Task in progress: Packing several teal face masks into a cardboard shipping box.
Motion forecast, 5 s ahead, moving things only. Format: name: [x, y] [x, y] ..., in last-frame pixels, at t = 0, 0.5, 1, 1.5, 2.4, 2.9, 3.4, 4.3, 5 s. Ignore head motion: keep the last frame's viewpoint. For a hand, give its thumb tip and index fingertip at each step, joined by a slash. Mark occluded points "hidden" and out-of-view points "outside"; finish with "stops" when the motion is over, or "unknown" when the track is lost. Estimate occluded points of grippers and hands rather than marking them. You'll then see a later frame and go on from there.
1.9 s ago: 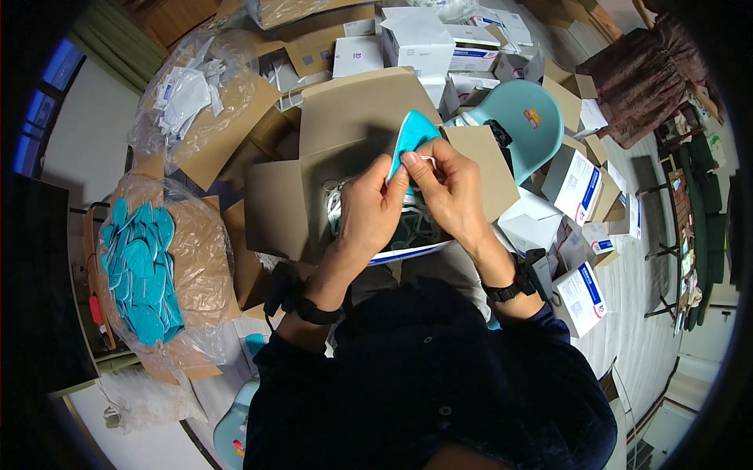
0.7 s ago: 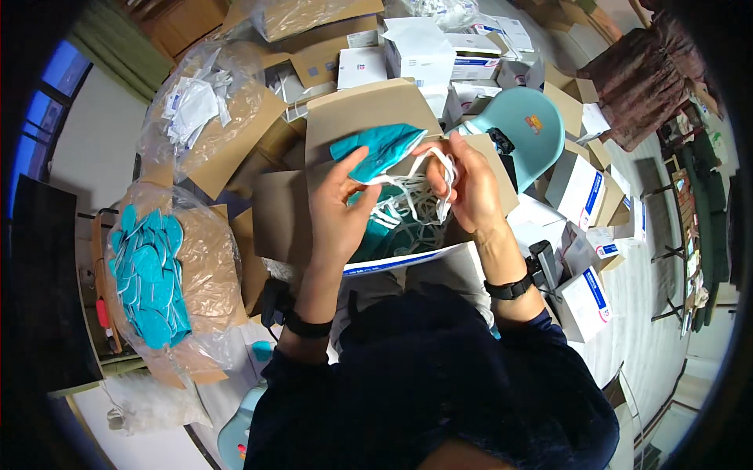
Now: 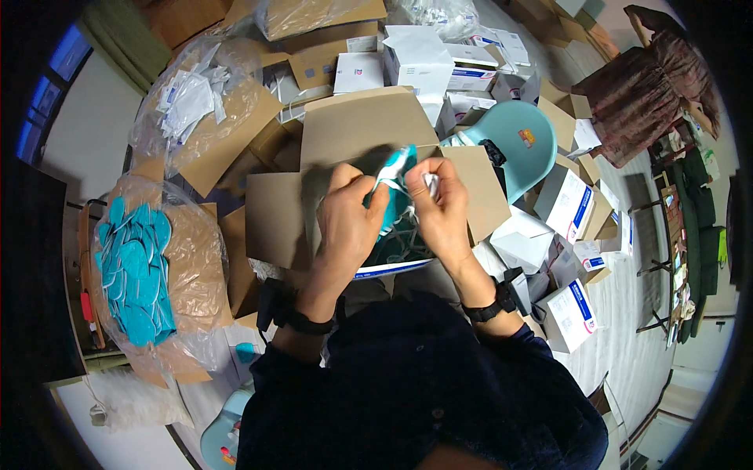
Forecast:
teal face mask: [395, 182] [378, 174] [404, 215] [360, 163] [394, 173] [337, 168] [222, 215] hidden hidden
teal face mask: hidden hidden hidden hidden hidden hidden hidden [367, 217] [390, 161]
left hand: [381, 185]/[372, 187] [386, 192]/[382, 188] [394, 193]/[379, 211] [347, 173]/[352, 200] [364, 184]/[368, 195] [311, 173]/[311, 171] [210, 234]/[211, 226] [362, 149]/[362, 147] [372, 180]/[375, 171]
right hand: [412, 175]/[413, 176] [390, 193]/[395, 180] [411, 165]/[428, 184] [377, 217]/[383, 194] [388, 221]/[392, 224] [397, 227]/[400, 200] [511, 81]/[505, 79] [388, 205]/[380, 198] [426, 159]/[437, 139]

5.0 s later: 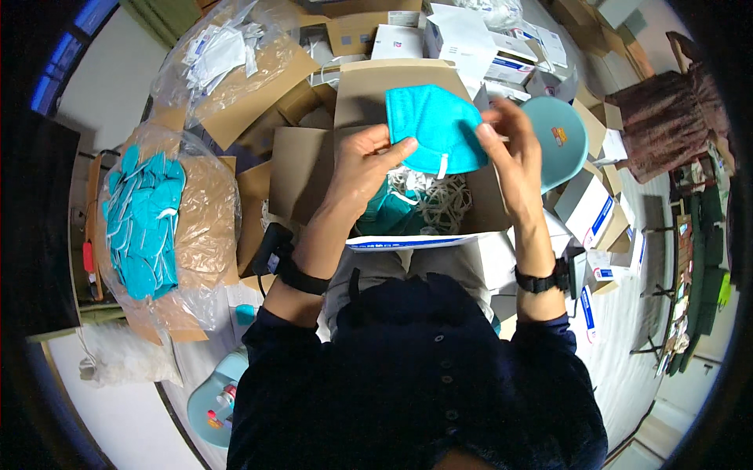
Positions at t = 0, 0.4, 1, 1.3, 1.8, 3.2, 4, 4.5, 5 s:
teal face mask: [435, 128] [463, 118] [499, 113] [515, 111] [511, 112] [414, 92] [399, 104] [399, 130] [429, 164]
left hand: [414, 145]/[417, 137] [443, 161]/[440, 156] [342, 111]/[369, 121] [384, 105]/[425, 126] [436, 173]/[437, 184] [403, 136]/[398, 134] [378, 124]/[356, 94] [407, 166]/[401, 139] [420, 164]/[407, 173]
right hand: [475, 132]/[486, 115] [488, 113]/[480, 123] [520, 116]/[517, 128] [533, 114]/[530, 129] [538, 119]/[529, 113] [485, 129]/[480, 132] [502, 124]/[501, 127] [416, 159]/[409, 151] [435, 153]/[432, 158]

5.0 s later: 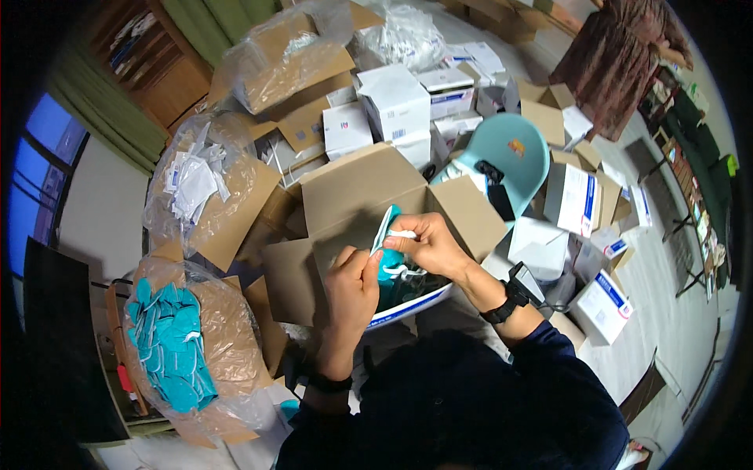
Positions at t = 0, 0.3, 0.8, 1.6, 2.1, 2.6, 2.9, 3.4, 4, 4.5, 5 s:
teal face mask: [387, 250] [387, 242] [345, 220] [247, 275] [130, 346] hidden hidden hidden hidden hidden hidden
teal face mask: hidden hidden hidden hidden hidden [375, 305] [388, 290] [388, 246] [408, 202] [395, 204] [407, 187]
teal face mask: hidden hidden hidden hidden hidden hidden [388, 295] [374, 262] [352, 265] [383, 206] [399, 184]
left hand: [378, 254]/[371, 264] [375, 252]/[370, 268] [341, 236]/[345, 240] [246, 290]/[247, 290] [116, 340]/[117, 329] [382, 287]/[371, 271] [371, 295]/[362, 293] [347, 247]/[351, 234] [352, 246]/[353, 238] [355, 196]/[336, 188] [396, 228]/[394, 230]
right hand: [388, 239]/[388, 243] [390, 213]/[396, 211] [396, 220]/[395, 207] [414, 297]/[395, 265] [410, 332]/[400, 329] [405, 343]/[417, 334] [413, 321]/[419, 318] [416, 219]/[409, 211] [434, 171]/[435, 182] [421, 183]/[424, 174] [434, 163]/[436, 158]

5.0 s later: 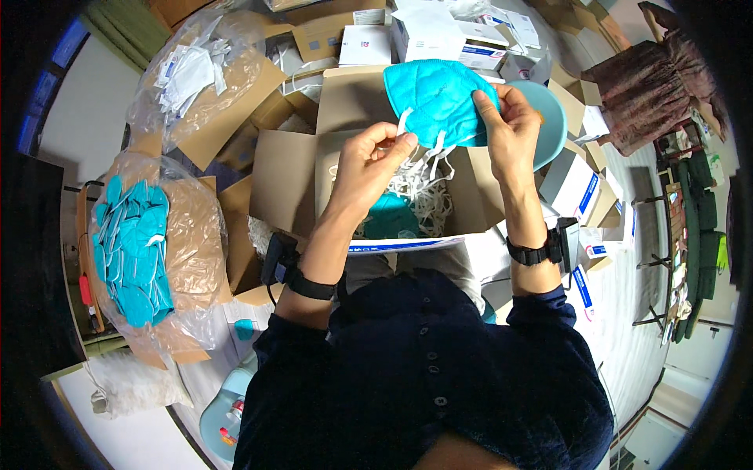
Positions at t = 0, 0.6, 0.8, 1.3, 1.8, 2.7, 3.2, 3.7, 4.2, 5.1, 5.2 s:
teal face mask: [445, 106] [449, 106] [439, 107] [456, 103] [442, 104] [473, 104] [394, 195] [420, 193] [471, 157] [419, 212] [416, 209]
teal face mask: [433, 101] [443, 102] [433, 105] [453, 102] [438, 104] [468, 104] [393, 201] [421, 197] [464, 161] [411, 215] [411, 213]
left hand: [417, 146]/[413, 148] [307, 124]/[347, 128] [310, 124]/[345, 124] [411, 129]/[412, 120] [442, 160]/[443, 149] [348, 175]/[369, 198] [381, 154]/[391, 180] [396, 155]/[403, 178] [384, 197]/[384, 222] [409, 157]/[418, 187] [407, 163]/[413, 188]
right hand: [476, 93]/[477, 89] [474, 99]/[476, 101] [476, 101]/[477, 102] [486, 89]/[484, 85] [469, 88]/[470, 88] [491, 96]/[489, 95] [405, 177]/[387, 135] [427, 137]/[416, 147] [533, 88]/[528, 98] [416, 170]/[393, 157] [422, 164]/[414, 166]

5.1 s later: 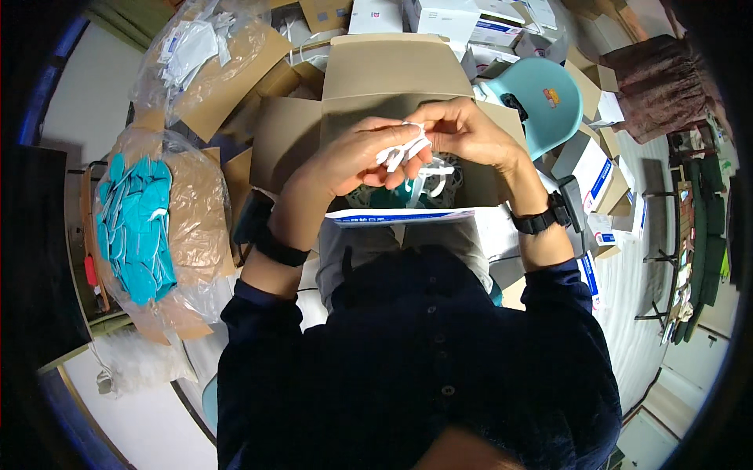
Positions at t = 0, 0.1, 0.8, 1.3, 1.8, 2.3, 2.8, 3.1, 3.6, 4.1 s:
teal face mask: [426, 182] [423, 179] [423, 94] [464, 90] [431, 94] [405, 76] [417, 89] [445, 190] [453, 150] [455, 147]
teal face mask: [418, 186] [417, 184] [427, 170] [424, 162] [394, 167] [403, 163] [432, 169] hidden hidden hidden
left hand: [416, 124]/[425, 156] [414, 131]/[420, 157] [420, 135]/[421, 157] [387, 163]/[381, 183] [415, 116]/[416, 126] [429, 120]/[432, 128] [426, 147]/[440, 137] [425, 141]/[436, 128] [373, 145]/[378, 130] [382, 162]/[387, 152]
right hand: [423, 138]/[399, 124] [430, 133]/[421, 134] [468, 57]/[467, 56] [525, 62]/[526, 60] [466, 105]/[470, 102] [445, 133]/[439, 116] [481, 138]/[475, 146] [476, 130]/[469, 134] [511, 96]/[497, 102] [506, 104]/[496, 105]

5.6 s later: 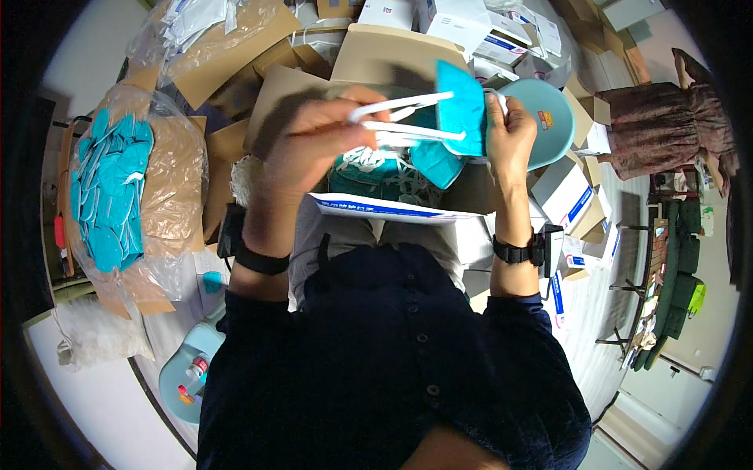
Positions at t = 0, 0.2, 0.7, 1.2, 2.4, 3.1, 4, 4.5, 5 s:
teal face mask: [437, 164] [427, 160] [425, 158] [446, 157] [427, 120] [420, 98] [470, 108] [462, 88] [462, 109]
teal face mask: [461, 109] [453, 114] [456, 118] [411, 153] [428, 163] [370, 145] [451, 135] [445, 145] [448, 152]
left hand: [370, 141]/[383, 136] [314, 103]/[341, 101] [323, 78]/[390, 88] [384, 92]/[414, 125] [421, 137]/[427, 151] [443, 127]/[454, 152] [381, 203]/[363, 224] [430, 143]/[444, 126] [364, 176]/[365, 167]
right hand: [488, 95]/[491, 117] [481, 101]/[487, 117] [479, 104]/[486, 119] [485, 100]/[472, 103] [478, 106]/[465, 125] [476, 96]/[455, 111] [527, 88]/[529, 86] [523, 81]/[501, 88] [520, 92]/[499, 110]

